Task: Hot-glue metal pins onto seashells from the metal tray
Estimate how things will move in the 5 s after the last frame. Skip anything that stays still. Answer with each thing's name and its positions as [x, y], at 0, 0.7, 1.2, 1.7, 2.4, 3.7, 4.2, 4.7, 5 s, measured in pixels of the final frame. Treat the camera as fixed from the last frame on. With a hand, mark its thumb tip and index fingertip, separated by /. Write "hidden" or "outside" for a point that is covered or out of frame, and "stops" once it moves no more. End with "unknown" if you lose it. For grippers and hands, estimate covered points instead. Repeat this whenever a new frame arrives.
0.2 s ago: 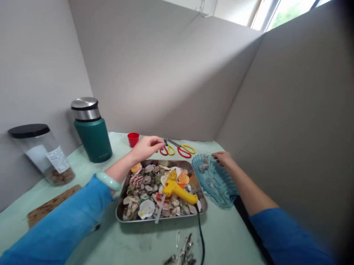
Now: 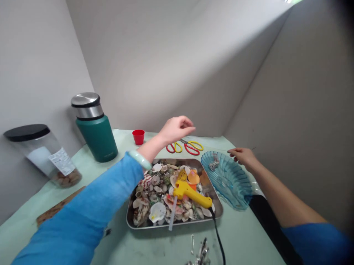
yellow hot glue gun: [187, 191] [187, 191] [187, 191] [187, 191] [180, 213] [201, 203] [206, 199] [205, 200] [201, 200]
orange scallop shell: [145, 166] [145, 166] [145, 166] [145, 166] [140, 184] [149, 197] [167, 186] [147, 188] [146, 189]
left hand: [195, 129]/[192, 127] [170, 115]/[168, 118] [156, 128]/[148, 133] unknown
right hand: [229, 151]/[229, 153] [163, 137]/[164, 139] [158, 155]/[158, 155] [200, 157]/[200, 156] [180, 184]/[179, 185] [188, 201]/[183, 193] [192, 197]/[187, 189] [191, 200]/[185, 190] [188, 201]/[184, 192]

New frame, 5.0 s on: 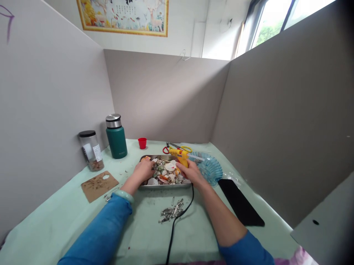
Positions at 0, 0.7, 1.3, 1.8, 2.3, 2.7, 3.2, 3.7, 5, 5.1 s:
yellow hot glue gun: [181, 155] [179, 158] [178, 159] [178, 160] [171, 175] [168, 175] [168, 175] [171, 175] [184, 153] [184, 153]
left hand: [153, 170]/[154, 166] [151, 160]/[150, 156] [146, 173]/[149, 173] [152, 162]/[152, 164] [154, 160]/[152, 160] [158, 158]/[156, 159] [152, 167]/[153, 166] [150, 180]/[148, 179] [146, 164]/[149, 166] [146, 164]/[148, 165]
right hand: [176, 163]/[177, 162] [174, 166]/[176, 166] [174, 167]/[175, 166] [174, 167]/[174, 166] [173, 177]/[175, 175] [164, 162]/[161, 162] [173, 160]/[170, 161] [176, 181]/[178, 174] [179, 156]/[183, 162] [179, 156]/[183, 162]

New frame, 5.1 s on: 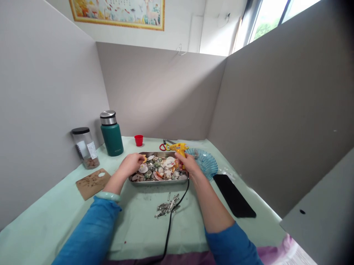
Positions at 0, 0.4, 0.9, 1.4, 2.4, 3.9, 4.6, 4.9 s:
yellow hot glue gun: [180, 149] [181, 149] [179, 149] [177, 148] [185, 146] [174, 151] stops
small white seashell: hidden hidden [152, 154] [148, 152] [142, 151] [147, 150] [150, 150] [151, 151]
left hand: [142, 161]/[145, 162] [152, 167]/[154, 164] [149, 153]/[151, 152] [146, 152]/[148, 148] [144, 151]/[144, 150] [148, 149]/[147, 148] [148, 149]/[149, 146] [149, 150]/[150, 148]
right hand: [175, 153]/[179, 158] [174, 154]/[178, 158] [173, 153]/[177, 159] [175, 152]/[172, 155] [181, 150]/[180, 153] [171, 158]/[170, 159] [171, 159]/[170, 161] [170, 160]/[168, 161]

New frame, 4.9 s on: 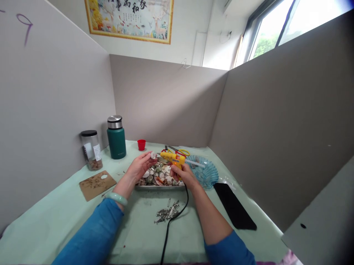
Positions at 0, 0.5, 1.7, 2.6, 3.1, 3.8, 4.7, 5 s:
yellow hot glue gun: [175, 158] [173, 160] [183, 155] [186, 154] [186, 154] [180, 156] [173, 161] [172, 162]
left hand: [152, 155]/[153, 152] [152, 155]/[154, 151] [162, 166]/[166, 158] [172, 164]/[174, 163] [172, 164]/[171, 163] [158, 164]/[159, 158] [154, 158]/[151, 157] [154, 158]/[150, 157]
right hand: [172, 165]/[169, 167] [168, 167]/[167, 168] [177, 158]/[177, 165] [179, 156]/[179, 163] [179, 156]/[179, 161] [173, 161]/[173, 164] [170, 168]/[169, 170] [169, 169]/[167, 171]

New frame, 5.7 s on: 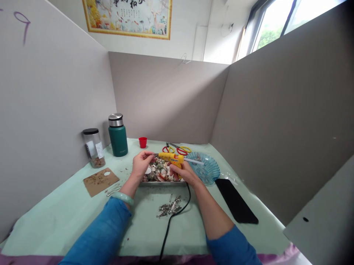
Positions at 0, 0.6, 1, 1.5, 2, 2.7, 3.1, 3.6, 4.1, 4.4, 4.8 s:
yellow hot glue gun: [173, 158] [173, 158] [173, 158] [173, 158] [173, 158] [174, 159] [173, 160] [171, 161] [172, 167] [163, 172] [163, 172]
right hand: [170, 166]/[169, 168] [170, 166]/[169, 168] [170, 165]/[169, 168] [169, 166]/[168, 169] [169, 166]/[168, 167] [169, 166]/[168, 166] [168, 167]/[168, 167] [167, 167]/[168, 169] [173, 173]/[177, 168] [180, 166]/[179, 166] [180, 171]/[177, 168]

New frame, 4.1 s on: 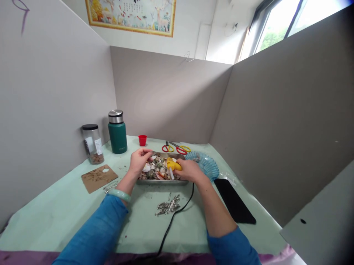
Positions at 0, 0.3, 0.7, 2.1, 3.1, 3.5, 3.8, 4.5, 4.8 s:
yellow hot glue gun: [173, 165] [164, 170] stops
small white seashell: [152, 152] [152, 152] [153, 153] [160, 156] [155, 153] [158, 153] stops
gray-white seashell: hidden hidden hidden [177, 157] [156, 164] [156, 165] [161, 161] [167, 157] [169, 157]
left hand: [154, 152]/[152, 152] [154, 152]/[152, 151] [156, 153]/[153, 152] [163, 157]/[161, 156] [157, 151]/[154, 152] [160, 153]/[156, 153] stops
right hand: [172, 172]/[177, 167] [179, 165]/[178, 165] [179, 170]/[176, 167] [179, 150]/[175, 160] [157, 168]/[154, 162] [158, 169]/[155, 162] [163, 164]/[160, 158] [168, 160]/[168, 155] [173, 155]/[171, 159]

